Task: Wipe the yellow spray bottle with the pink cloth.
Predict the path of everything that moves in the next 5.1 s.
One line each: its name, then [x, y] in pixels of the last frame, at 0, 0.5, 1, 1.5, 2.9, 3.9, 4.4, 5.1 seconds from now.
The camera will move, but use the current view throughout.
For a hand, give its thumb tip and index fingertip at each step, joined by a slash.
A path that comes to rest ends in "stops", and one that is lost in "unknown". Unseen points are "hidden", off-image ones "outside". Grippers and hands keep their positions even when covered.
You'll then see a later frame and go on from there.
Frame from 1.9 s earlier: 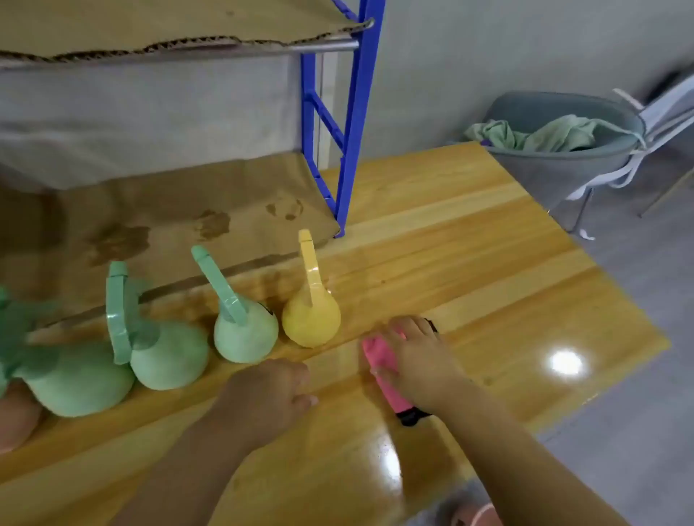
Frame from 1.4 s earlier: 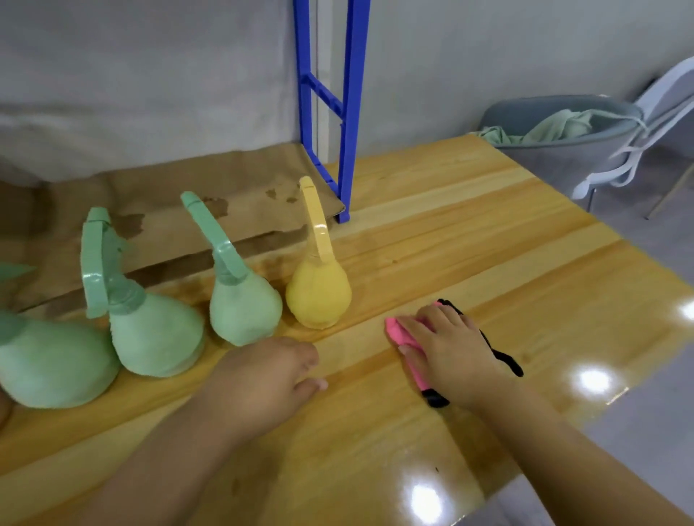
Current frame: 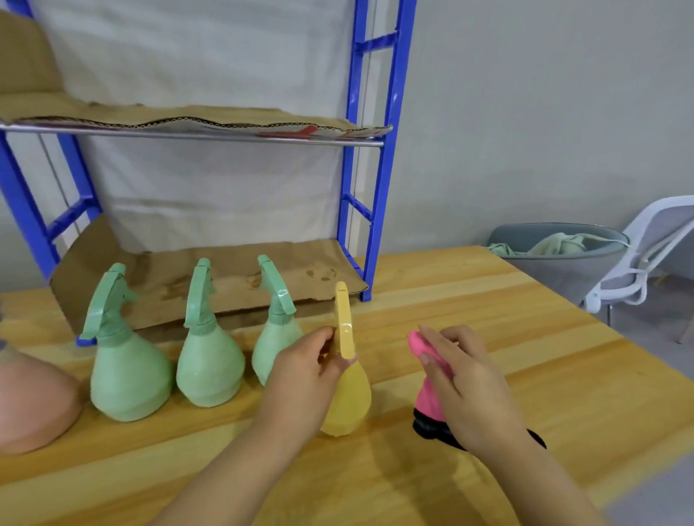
yellow spray bottle: [345, 382] [287, 444] [287, 446] [288, 442] [269, 441] [270, 446] [270, 441] [271, 439]
pink cloth with black trim: [434, 390] [363, 425] [323, 426] [325, 402] [316, 427] [310, 443] [332, 439] [334, 449]
left hand: [358, 347]/[355, 339] [292, 429]/[293, 403] [289, 431]/[291, 402] [287, 429]/[294, 395] [254, 406]/[263, 381] [278, 399]/[280, 383] [269, 385]/[287, 371] [269, 381]/[281, 365]
right hand: [425, 349]/[418, 315] [346, 384]/[336, 352] [289, 386]/[277, 361] [299, 362]/[286, 342] [308, 386]/[309, 350] [311, 394]/[315, 377] [321, 374]/[319, 351] [319, 376]/[305, 384]

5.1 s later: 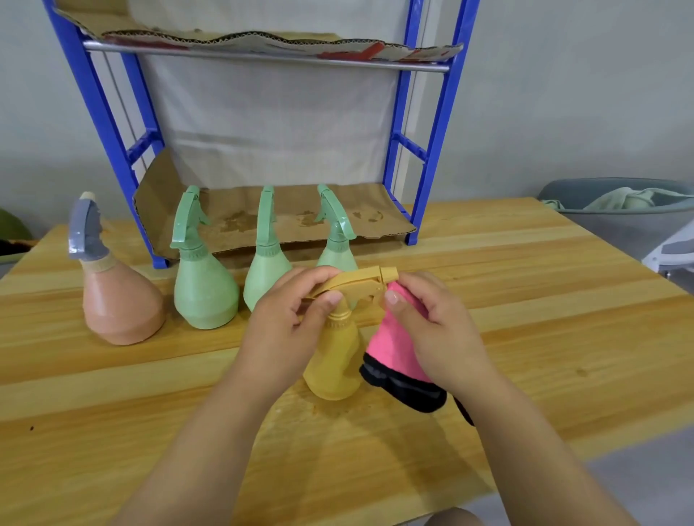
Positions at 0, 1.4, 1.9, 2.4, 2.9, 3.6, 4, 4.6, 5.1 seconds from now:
yellow spray bottle: [336, 344] [346, 343] [357, 345] [359, 345] [354, 348] [363, 331] [352, 341] [358, 341] [362, 347]
pink cloth with black trim: [398, 350] [409, 351] [426, 354] [386, 349] [373, 340] [344, 380] [366, 371] [382, 367] [394, 381]
left hand: [339, 289]/[353, 273] [353, 293]/[364, 264] [399, 304]/[387, 270] [344, 299]/[356, 272] [345, 301]/[360, 272] [346, 299]/[359, 274] [366, 295]/[360, 286] [365, 295]/[375, 280] [358, 296]/[375, 281]
right hand: [384, 289]/[372, 293] [397, 283]/[381, 287] [414, 319]/[420, 288] [385, 308]/[389, 297] [378, 307]/[382, 280] [335, 348]/[335, 329] [364, 331]/[366, 315] [386, 324]/[397, 300] [391, 325]/[397, 305]

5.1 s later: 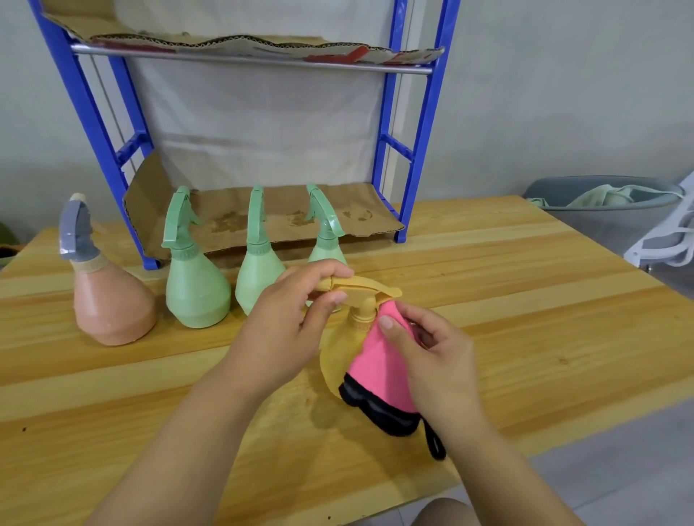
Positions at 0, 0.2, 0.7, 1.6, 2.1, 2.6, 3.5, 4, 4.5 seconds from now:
yellow spray bottle: [350, 337] [347, 338] [325, 349] [313, 348] [312, 350] [316, 347] [285, 296] [270, 290] [263, 284]
pink cloth with black trim: [382, 370] [383, 365] [358, 388] [352, 384] [351, 385] [367, 398] [307, 333] [300, 314] [291, 303]
left hand: [346, 289]/[362, 274] [337, 284]/[351, 269] [353, 311]/[355, 269] [322, 306]/[330, 273] [320, 308]/[327, 278] [319, 371]/[311, 318] [294, 320]/[294, 280] [278, 315]/[268, 286] [260, 306]/[262, 276]
right hand: [379, 317]/[383, 297] [369, 322]/[371, 307] [341, 348]/[345, 317] [338, 322]/[330, 342] [338, 328]/[323, 333] [363, 361]/[364, 336] [314, 298]/[310, 265] [301, 290]/[296, 255] [289, 279]/[281, 249]

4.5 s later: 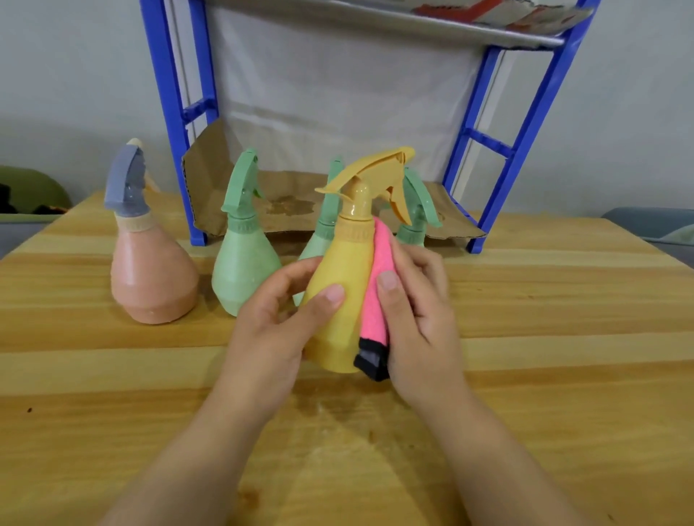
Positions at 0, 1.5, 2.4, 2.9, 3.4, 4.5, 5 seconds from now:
yellow spray bottle: [347, 271] [389, 285] [382, 277] [382, 274] [389, 285] [388, 290] [390, 291]
pink cloth with black trim: [376, 302] [425, 318] [405, 311] [407, 311] [425, 312] [431, 314] [436, 317]
left hand: [344, 299]/[343, 261] [370, 320]/[366, 271] [391, 342]/[357, 267] [387, 340]/[355, 261] [367, 314]/[366, 276] [369, 333]/[372, 288] [388, 356]/[383, 296]
right hand: [382, 269]/[370, 230] [431, 270]/[400, 274] [417, 272]/[407, 224] [422, 274]/[406, 227] [426, 275]/[398, 259] [426, 279]/[402, 286] [423, 279]/[398, 280]

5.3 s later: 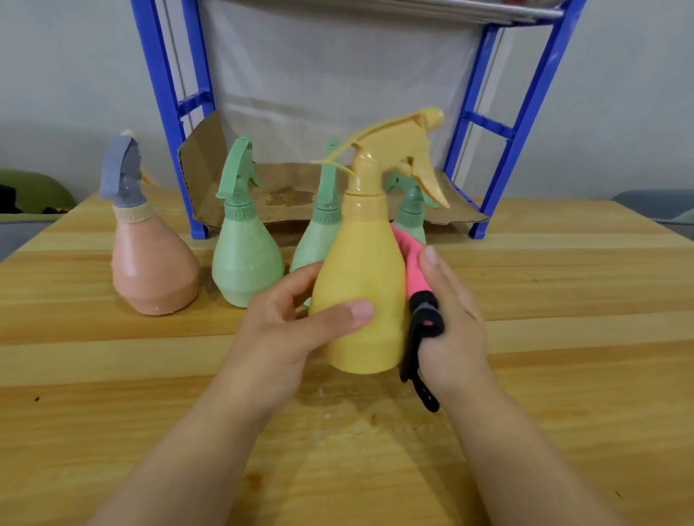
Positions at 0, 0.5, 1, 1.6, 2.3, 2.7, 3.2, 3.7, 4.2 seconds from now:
yellow spray bottle: [364, 255] [319, 216] [335, 216] [345, 222] [363, 226] [367, 217] [348, 227] [348, 232] [294, 221]
pink cloth with black trim: [419, 290] [384, 279] [401, 281] [419, 289] [417, 304] [422, 295] [396, 285] stops
left hand: [383, 329]/[373, 268] [339, 268]/[330, 241] [362, 293]/[348, 245] [347, 291]/[324, 240] [353, 275]/[348, 254] [325, 259]/[350, 246] [354, 289]/[335, 247] [380, 294]/[372, 245] [325, 247]/[312, 219]
right hand: [414, 268]/[403, 232] [380, 257]/[368, 205] [410, 245]/[375, 209] [419, 240]/[373, 227] [420, 265]/[394, 262] [435, 247]/[382, 227] [403, 258]/[389, 214] [418, 257]/[396, 214] [417, 266]/[382, 220]

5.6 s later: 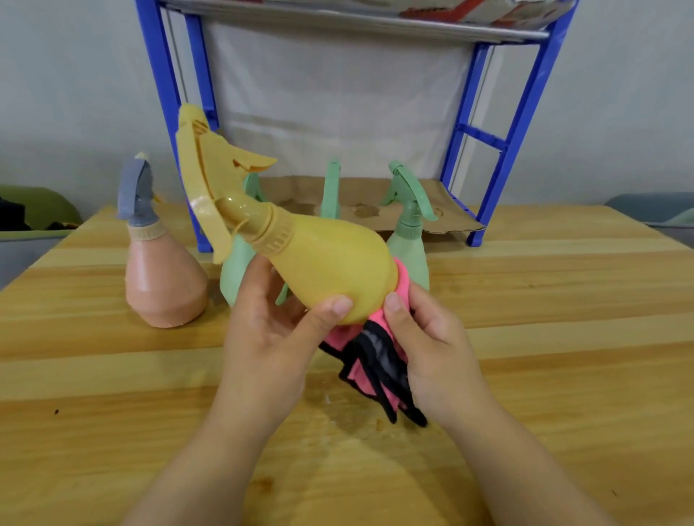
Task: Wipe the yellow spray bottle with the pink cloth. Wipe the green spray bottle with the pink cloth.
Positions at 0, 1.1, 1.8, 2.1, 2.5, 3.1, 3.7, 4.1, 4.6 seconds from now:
yellow spray bottle: [301, 247] [497, 336] [515, 295] [518, 261] [515, 238] [508, 237] stops
pink cloth with black trim: [380, 336] [591, 379] [600, 355] [605, 332] [605, 315] [568, 320] [537, 300] [553, 312] [546, 342]
green spray bottle: [409, 241] [409, 241] [409, 241] [409, 241] [409, 241] [409, 241] [413, 258] [416, 269] [420, 337]
left hand: [355, 299]/[320, 241] [499, 373]/[460, 295] [500, 332]/[462, 287] [506, 289]/[475, 257] [498, 268]/[473, 245] [461, 301]/[445, 295] [441, 238]/[401, 208] [428, 231]/[414, 229] [434, 306]/[448, 286]
right hand: [384, 290]/[360, 270] [567, 355]/[583, 378] [597, 327]/[568, 313] [601, 305]/[576, 280] [600, 293]/[581, 267] [548, 307]/[540, 264] [516, 262]/[509, 231] [544, 266]/[547, 247] [519, 303]/[516, 283]

